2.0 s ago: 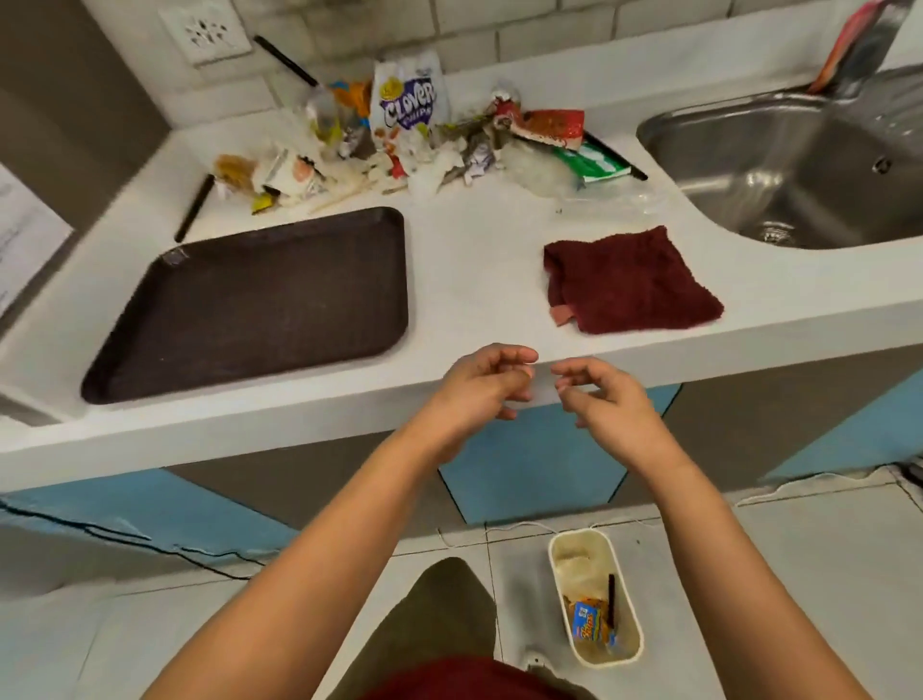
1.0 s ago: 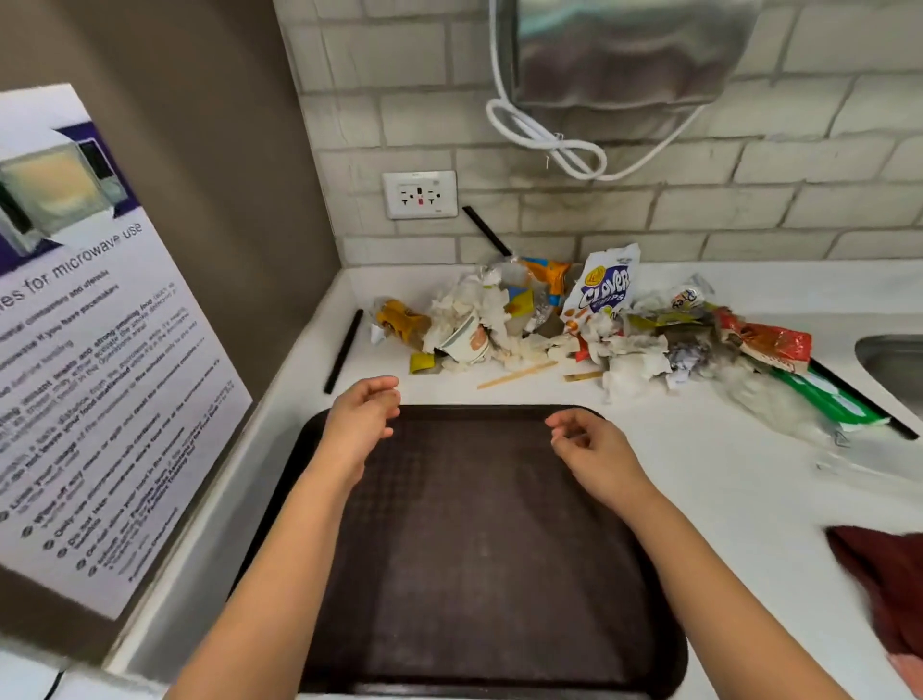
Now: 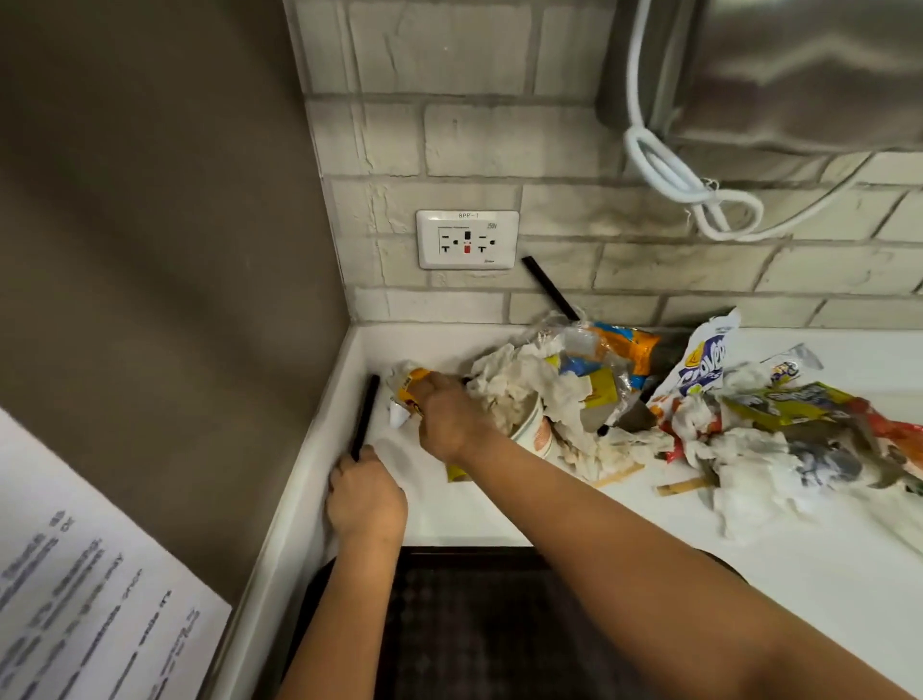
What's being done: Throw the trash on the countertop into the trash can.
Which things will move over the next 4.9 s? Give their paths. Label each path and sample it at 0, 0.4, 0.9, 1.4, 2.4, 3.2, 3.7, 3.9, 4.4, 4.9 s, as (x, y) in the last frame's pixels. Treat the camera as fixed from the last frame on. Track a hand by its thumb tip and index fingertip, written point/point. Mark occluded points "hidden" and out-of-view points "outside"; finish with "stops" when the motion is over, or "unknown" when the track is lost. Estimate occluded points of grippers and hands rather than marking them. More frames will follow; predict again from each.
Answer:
black straw: (365, 416) (378, 421) (397, 376) (636, 464) outside outside outside outside outside outside
plastic bottle with orange label: (415, 387) (412, 394) (519, 351) (853, 548) outside outside outside outside outside outside
left hand: (375, 479)/(363, 454) (372, 461)/(362, 453) (383, 451)/(385, 422) (609, 609)/(630, 587) outside outside outside outside outside outside
right hand: (429, 419)/(414, 384) (433, 427)/(439, 382) (494, 407)/(544, 343) (863, 589)/(867, 576) unknown

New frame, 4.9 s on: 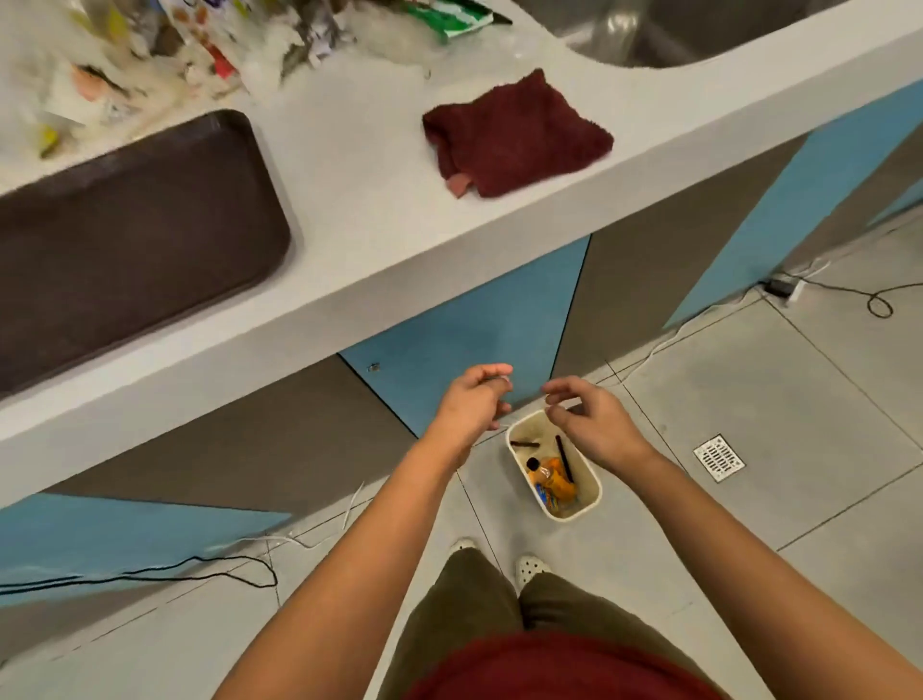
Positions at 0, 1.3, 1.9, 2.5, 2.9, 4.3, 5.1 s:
white paper cup: (87, 92) (87, 92) (87, 92) (61, 88) (101, 105) (135, 68) (311, 76)
large crumpled white tissue: outside outside outside (15, 28) (24, 68) outside (187, 119)
left hand: (504, 378)/(515, 368) outside outside (4, 83)/(11, 82) outside outside (89, 49)/(115, 45)
right hand: (547, 402)/(536, 386) (149, 139)/(128, 131) (69, 103)/(64, 81) (21, 114)/(58, 36) (75, 134)/(75, 48) (79, 94)/outside (215, 115)/(286, 8)

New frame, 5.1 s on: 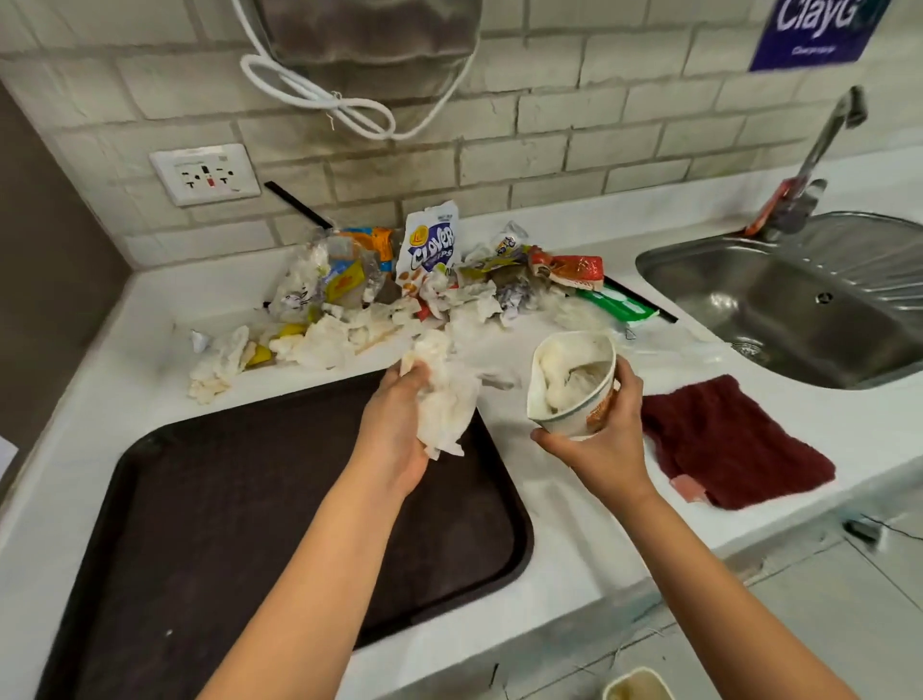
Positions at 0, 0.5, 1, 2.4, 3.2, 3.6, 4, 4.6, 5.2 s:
white paper cup: (573, 384) (789, 570) outside outside stops
large crumpled white tissue: (441, 393) (642, 593) outside outside stops
left hand: (426, 365)/(428, 351) (709, 588)/(715, 570) outside outside (762, 680)/(783, 667) (501, 561)/(514, 542) (237, 461)/(243, 442) (191, 386)/(201, 369) (237, 373)/(245, 344)
right hand: (529, 437)/(594, 354) (799, 652)/(869, 557) outside outside (766, 684)/(742, 644) (565, 547)/(549, 526) (402, 470)/(389, 451) (370, 377)/(360, 365) (341, 365)/(321, 345)

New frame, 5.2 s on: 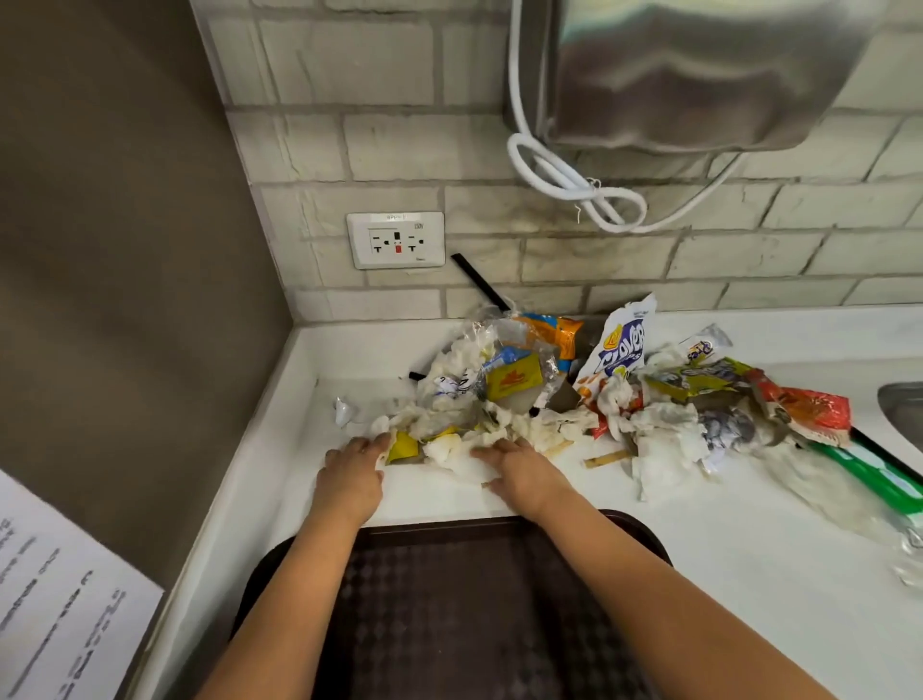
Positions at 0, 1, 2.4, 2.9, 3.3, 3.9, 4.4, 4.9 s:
stained crumpled tissue: (372, 432) (351, 443) outside outside outside outside outside outside
small crumpled white tissue: (476, 450) (491, 467) outside outside outside outside outside outside
left hand: (378, 464)/(388, 426) (342, 464)/(331, 429) outside outside outside outside outside outside
right hand: (493, 479)/(471, 444) (517, 470)/(500, 452) outside outside outside outside outside outside

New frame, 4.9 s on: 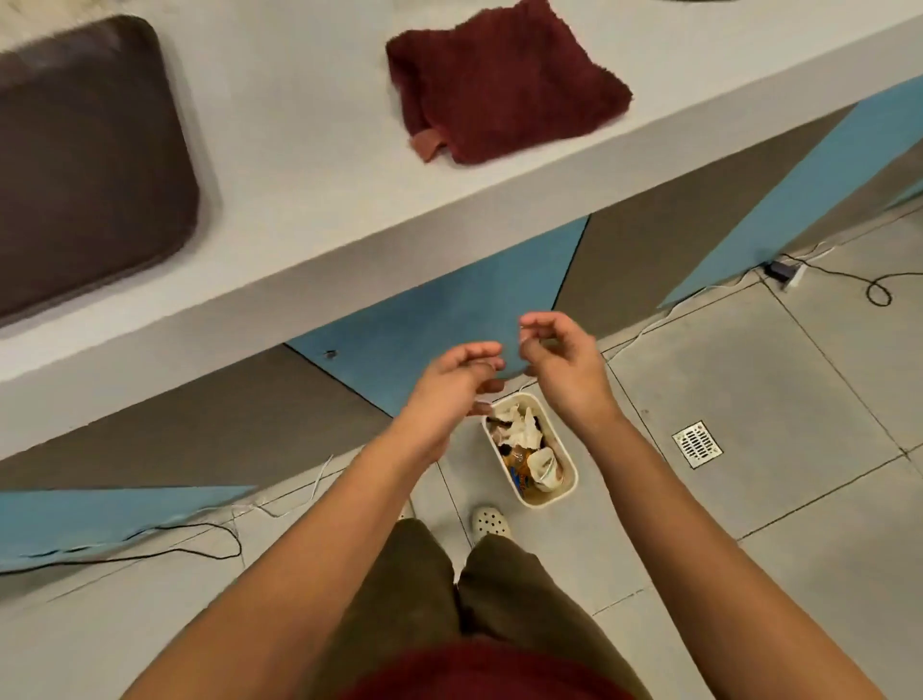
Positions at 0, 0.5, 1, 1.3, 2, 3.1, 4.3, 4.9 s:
yellow wrapper with tissue: outside outside outside outside outside outside (260, 173) (468, 422)
wooden stirrer: (42, 12) (42, 12) (42, 12) (42, 12) (36, 25) (48, 40) (314, 24) (573, 412)
left hand: (489, 361)/(502, 344) (157, 163)/(143, 125) outside outside outside outside (123, 146)/(134, 69) (441, 431)/(446, 395)
right hand: (520, 336)/(512, 316) (287, 139)/(251, 116) (13, 53)/outside outside outside outside (308, 76)/(296, 56) (599, 447)/(586, 429)

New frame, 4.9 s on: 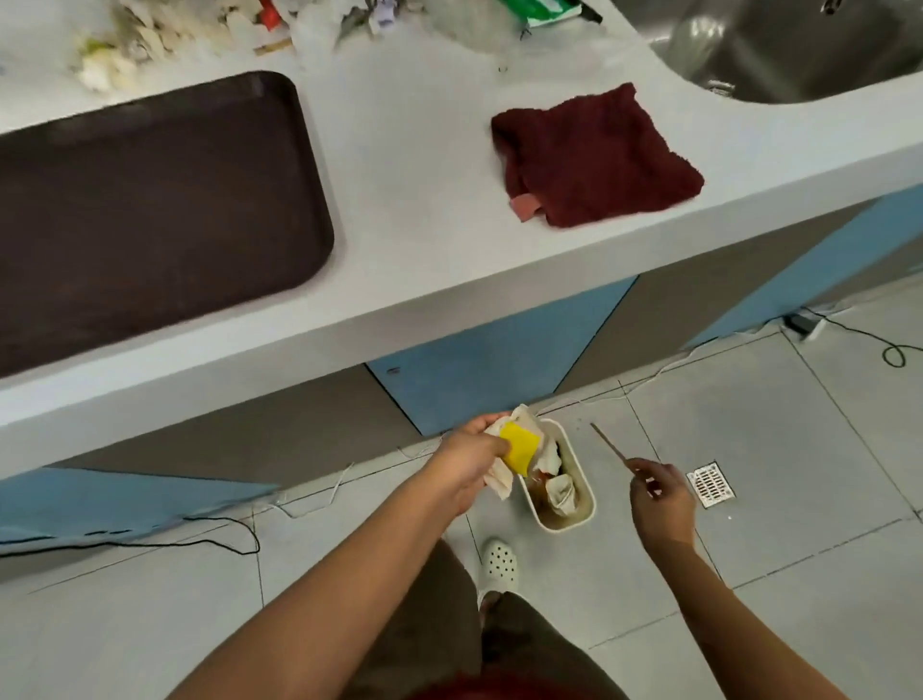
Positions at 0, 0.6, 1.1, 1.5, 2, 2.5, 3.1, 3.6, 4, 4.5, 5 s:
yellow wrapper with tissue: (516, 446) (519, 482) (529, 480) (544, 481) (544, 481) (544, 481) hidden hidden hidden hidden hidden
wooden stirrer: (614, 447) (586, 501) (572, 500) hidden hidden hidden hidden hidden hidden hidden hidden
crumpled white napkin: (317, 26) (317, 26) (317, 26) (317, 26) (317, 26) (317, 26) (317, 26) (317, 26) (317, 26) outside (337, 21)
left hand: (509, 453)/(513, 421) (520, 470)/(526, 450) (540, 460)/(539, 456) (525, 466)/(526, 471) (549, 449)/(558, 443) (473, 297)/(483, 279) (76, 116)/(81, 90) outside/(3, 69) (67, 70)/(81, 52) (120, 71)/(98, 64) (105, 77)/(111, 76)
right hand: (639, 483)/(628, 465) (595, 530)/(585, 519) (576, 519)/(570, 512) (579, 512)/(573, 503) (565, 478)/(561, 467) (521, 325)/(509, 309) (254, 116)/(218, 92) (235, 73)/(217, 58) (308, 39)/(304, 18) (322, 43)/(332, 27) (326, 52)/(343, 38)

